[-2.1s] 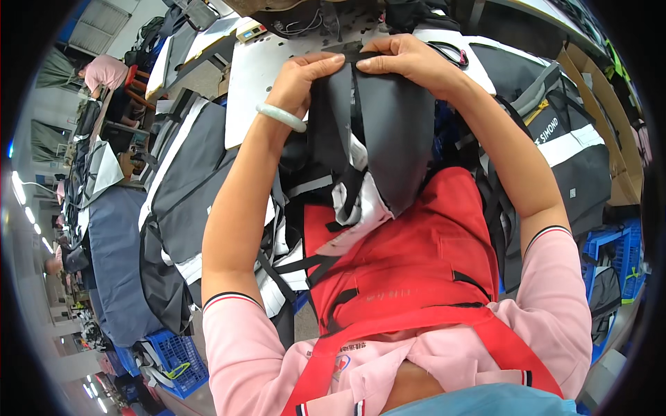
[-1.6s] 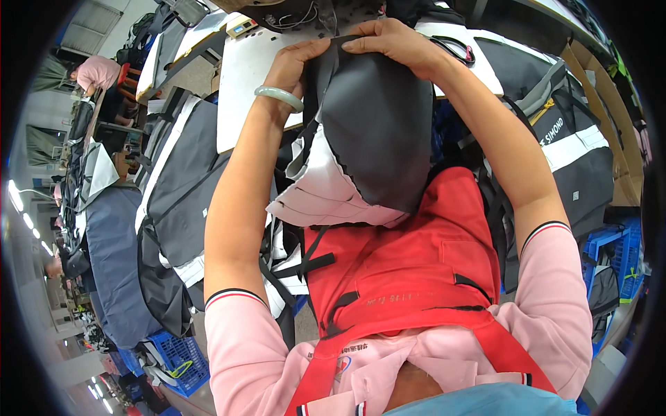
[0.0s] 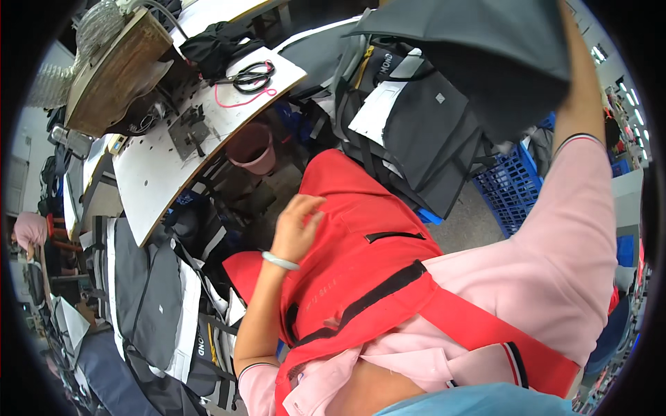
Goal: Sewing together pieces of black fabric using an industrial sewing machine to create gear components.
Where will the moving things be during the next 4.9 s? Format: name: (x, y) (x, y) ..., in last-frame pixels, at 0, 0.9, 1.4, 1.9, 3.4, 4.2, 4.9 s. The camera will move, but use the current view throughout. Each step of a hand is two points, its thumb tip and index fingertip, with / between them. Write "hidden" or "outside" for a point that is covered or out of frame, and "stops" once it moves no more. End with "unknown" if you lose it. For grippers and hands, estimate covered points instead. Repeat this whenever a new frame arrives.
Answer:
dark gray fabric bag shell with white lining: (489, 52) (421, 94) (429, 106) (406, 109) stops
dark gray Simond bag shell with straps: (158, 307) (158, 307) (158, 307) (158, 307) (239, 317) (225, 305) (219, 256)
left hand: (320, 216)/(323, 202) (320, 248)/(321, 243) (323, 236)/(324, 233) (253, 282)/(253, 276) (292, 272)/(290, 266) (239, 241)/(232, 238) (160, 146)/(158, 141)

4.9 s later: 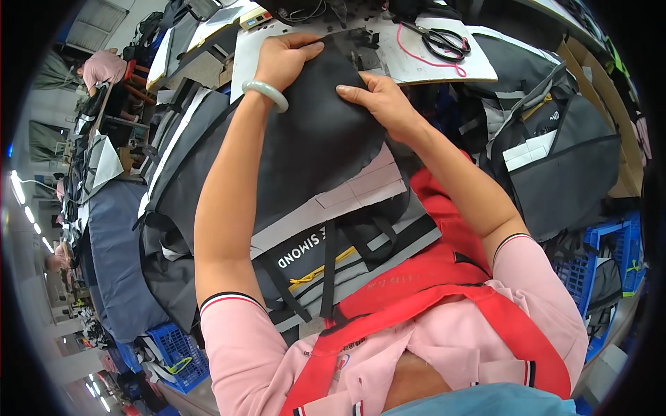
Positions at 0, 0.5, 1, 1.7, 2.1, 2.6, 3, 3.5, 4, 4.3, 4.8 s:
dark gray Simond bag shell with straps: (307, 182) (310, 165) (305, 187) (307, 220) (317, 218) (324, 157) (329, 144) (331, 138) (329, 137) (325, 136) (291, 212)
left hand: (322, 46)/(319, 39) (329, 28)/(326, 23) (332, 66)/(332, 58) (404, 243)/(405, 234) (347, 150)/(341, 152) (348, 48)/(345, 48) (346, 43)/(344, 44) (341, 36)/(339, 34) (342, 31)/(340, 28) (339, 28)/(331, 25) (380, 178)/(372, 152)
right hand: (341, 90)/(335, 92) (347, 61)/(341, 65) (383, 134)/(375, 121) (377, 130)/(364, 131) (360, 155)/(354, 156) (366, 36)/(363, 39) (357, 32)/(365, 40) (351, 22)/(361, 31) (353, 18)/(358, 26) (387, 10)/(380, 9) (418, 170)/(409, 158)

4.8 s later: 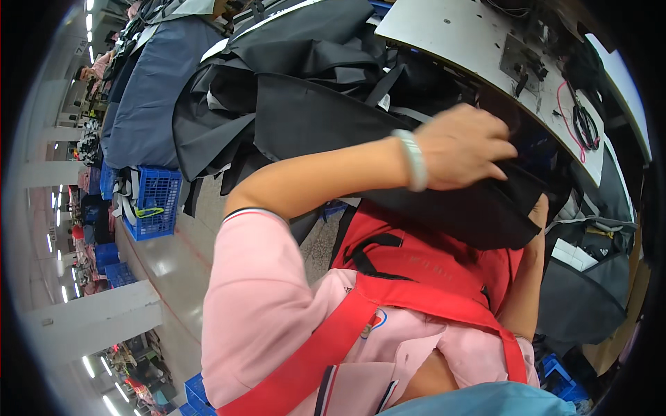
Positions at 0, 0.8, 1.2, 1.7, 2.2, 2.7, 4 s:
dark gray Simond bag shell with straps: (375, 140) (470, 202) (457, 224) (461, 214) (497, 233) (517, 183) (515, 134)
left hand: (498, 177)/(507, 153) (421, 202)/(429, 203) (447, 192)/(445, 184) (402, 154)/(408, 147) (501, 163)/(516, 153) (541, 72)/(533, 72) (528, 36)/(524, 41)
right hand: (507, 194)/(508, 180) (603, 294)/(606, 287) (486, 236)/(493, 201) (542, 233)/(545, 221) (532, 182)/(535, 168) (555, 104)/(553, 109) (546, 56)/(540, 58)

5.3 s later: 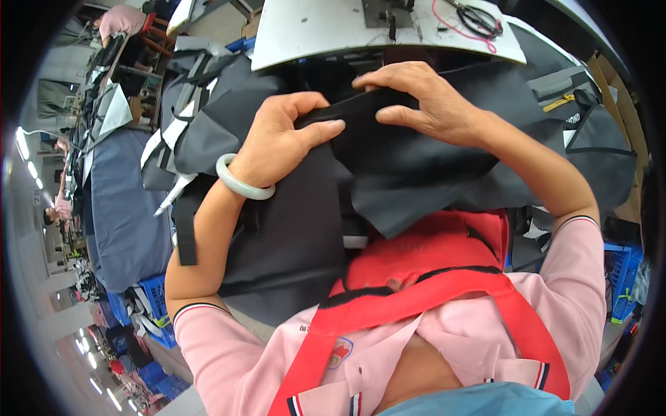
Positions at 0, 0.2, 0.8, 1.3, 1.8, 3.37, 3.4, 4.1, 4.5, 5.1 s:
dark gray Simond bag shell with straps: (380, 172) (408, 71) (422, 54) (424, 50) (450, 77) (568, 146) (569, 144) (578, 144) stops
dark gray bag shell with barcode label: (273, 300) (273, 300) (273, 300) (273, 300) (273, 300) (330, 186) (329, 186) (313, 233) (303, 286) (249, 354)
left hand: (336, 130)/(328, 132) (364, 28)/(360, 26) outside outside (361, 33)/(358, 34) (373, 125)/(359, 137) (373, 125)/(358, 137) (331, 130)/(315, 152) (289, 179)/(292, 197) (100, 231)/(110, 220)
right hand: (376, 110)/(367, 84) (400, 24)/(406, 26) outside outside (450, 76)/(445, 53) (571, 91)/(588, 108) (570, 89)/(586, 106) (488, 109)/(480, 106) (292, 207)/(298, 218) (312, 65)/(297, 46)

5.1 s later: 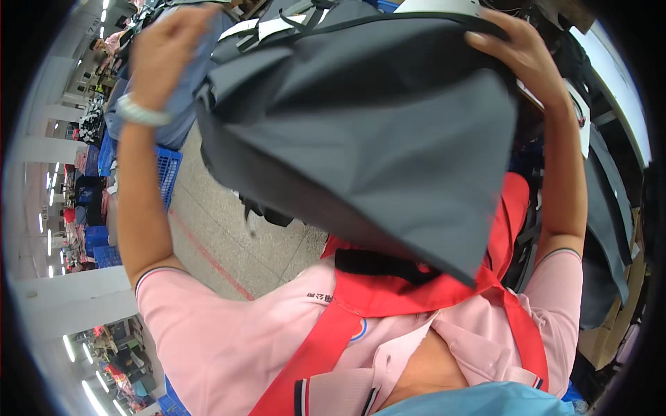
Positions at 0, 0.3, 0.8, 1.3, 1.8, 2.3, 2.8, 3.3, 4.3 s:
dark gray bag shell with barcode label: (369, 140) (407, 141) (398, 131) (453, 82) (439, 128) (479, 115) (535, 83) (540, 59) (536, 60)
left hand: (202, 20)/(210, 25) (337, 49)/(335, 51) (333, 14)/(326, 15) outside (422, 82)/(420, 76) (467, 99)/(471, 93) (510, 67)/(507, 76) (516, 47)/(515, 51) (511, 25)/(513, 29)
right hand: (474, 40)/(466, 24) (530, 126)/(532, 123) (469, 181)/(468, 156) (510, 172)/(508, 151) (506, 139)/(504, 119) (505, 125)/(505, 126) (524, 79)/(515, 86) (528, 59)/(526, 64) (544, 42)/(541, 43)

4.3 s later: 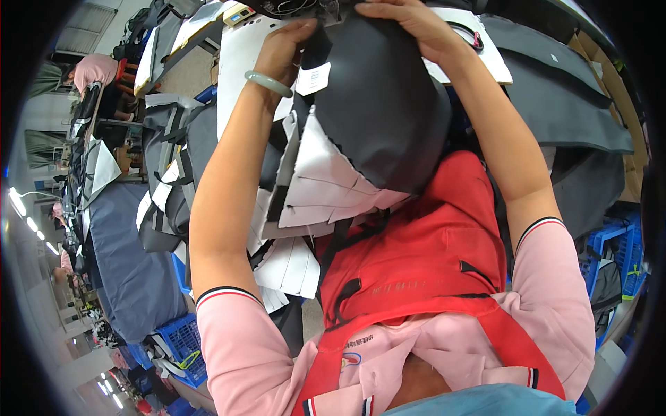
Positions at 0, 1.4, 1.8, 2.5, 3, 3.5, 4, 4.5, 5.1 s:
dark gray bag shell with barcode label: (354, 130) (321, 270) (363, 288) (332, 273) (314, 181) (320, 172) (324, 178) (405, 276) (485, 303)
left hand: (314, 26)/(321, 25) (171, 277)/(163, 273) (373, 204)/(364, 192) (302, 197)/(299, 175) (301, 39)/(296, 36) (305, 29)/(304, 27) (319, 40)/(317, 40) (336, 307)/(330, 282) (391, 355)/(399, 338)
right hand: (361, 8)/(361, 12) (400, 197)/(411, 200) (391, 152)/(375, 180) (366, 230)/(349, 206) (318, 86)/(315, 85) (326, 77)/(325, 78) (344, 90)/(343, 86) (531, 198)/(526, 175) (457, 319)/(454, 299)

